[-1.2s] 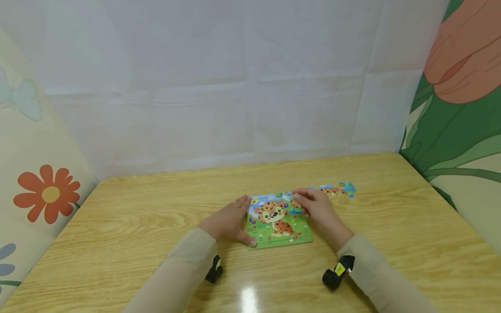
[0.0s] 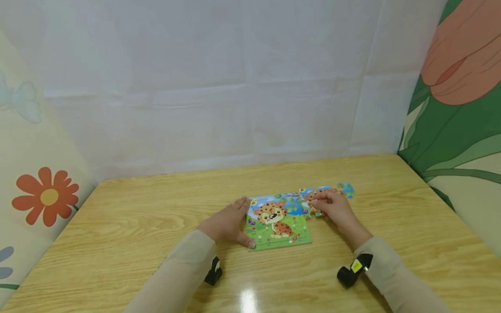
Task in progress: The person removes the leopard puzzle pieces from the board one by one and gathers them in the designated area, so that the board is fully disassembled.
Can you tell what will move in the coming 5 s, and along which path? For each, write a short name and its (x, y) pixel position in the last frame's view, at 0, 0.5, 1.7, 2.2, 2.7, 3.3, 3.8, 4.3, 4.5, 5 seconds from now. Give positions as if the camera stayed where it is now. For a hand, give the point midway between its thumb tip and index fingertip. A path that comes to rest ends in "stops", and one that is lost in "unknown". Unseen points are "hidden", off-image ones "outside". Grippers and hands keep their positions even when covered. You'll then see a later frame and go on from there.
right hand: (296, 199) (297, 202) (295, 196) (282, 198) (267, 207) (257, 213) stops

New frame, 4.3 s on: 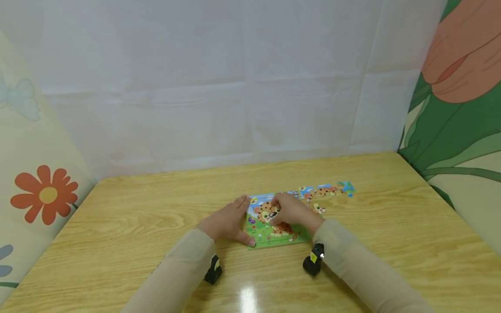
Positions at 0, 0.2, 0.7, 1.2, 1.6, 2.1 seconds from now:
leopard nose puzzle piece: (274, 216) (274, 216) (275, 215) (274, 213) (275, 209) (281, 204)
right hand: (254, 212) (254, 212) (255, 211) (254, 210) (254, 205) (260, 200)

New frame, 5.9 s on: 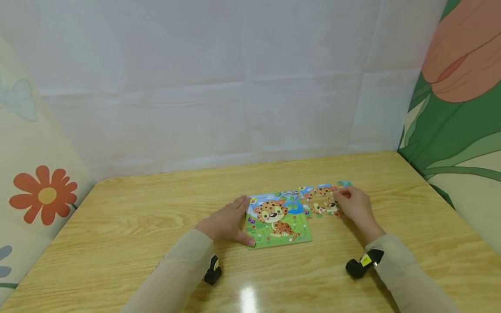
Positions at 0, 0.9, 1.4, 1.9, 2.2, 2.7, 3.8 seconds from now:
right hand: (318, 192) (295, 192) (277, 200) (268, 211) stops

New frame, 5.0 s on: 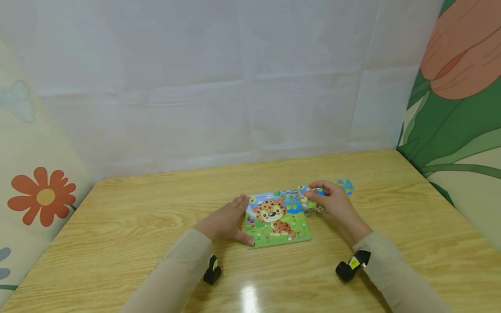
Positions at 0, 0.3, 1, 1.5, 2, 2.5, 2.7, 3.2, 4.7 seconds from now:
blue pond puzzle piece: hidden (325, 193) (338, 193) (348, 195) (353, 199) stops

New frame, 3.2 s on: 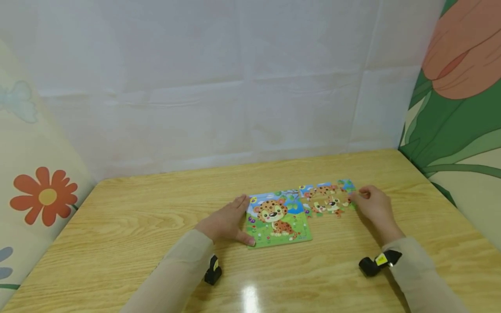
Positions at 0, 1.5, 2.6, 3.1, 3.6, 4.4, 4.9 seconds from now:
right hand: (337, 191) (294, 193) (257, 222) (247, 230) (246, 230) (246, 229) (246, 225)

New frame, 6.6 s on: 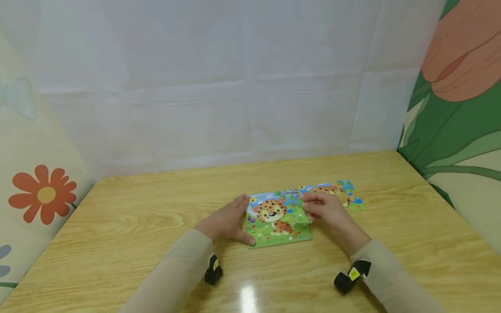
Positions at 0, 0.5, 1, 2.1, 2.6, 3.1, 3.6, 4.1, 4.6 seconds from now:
green grass corner puzzle piece: (301, 214) (311, 221) (317, 226) (317, 229) (317, 231) (317, 231) (317, 231) hidden hidden
right hand: (285, 202) (293, 207) (297, 211) (301, 216) (300, 210) (290, 201) (274, 208) (262, 218) (261, 226)

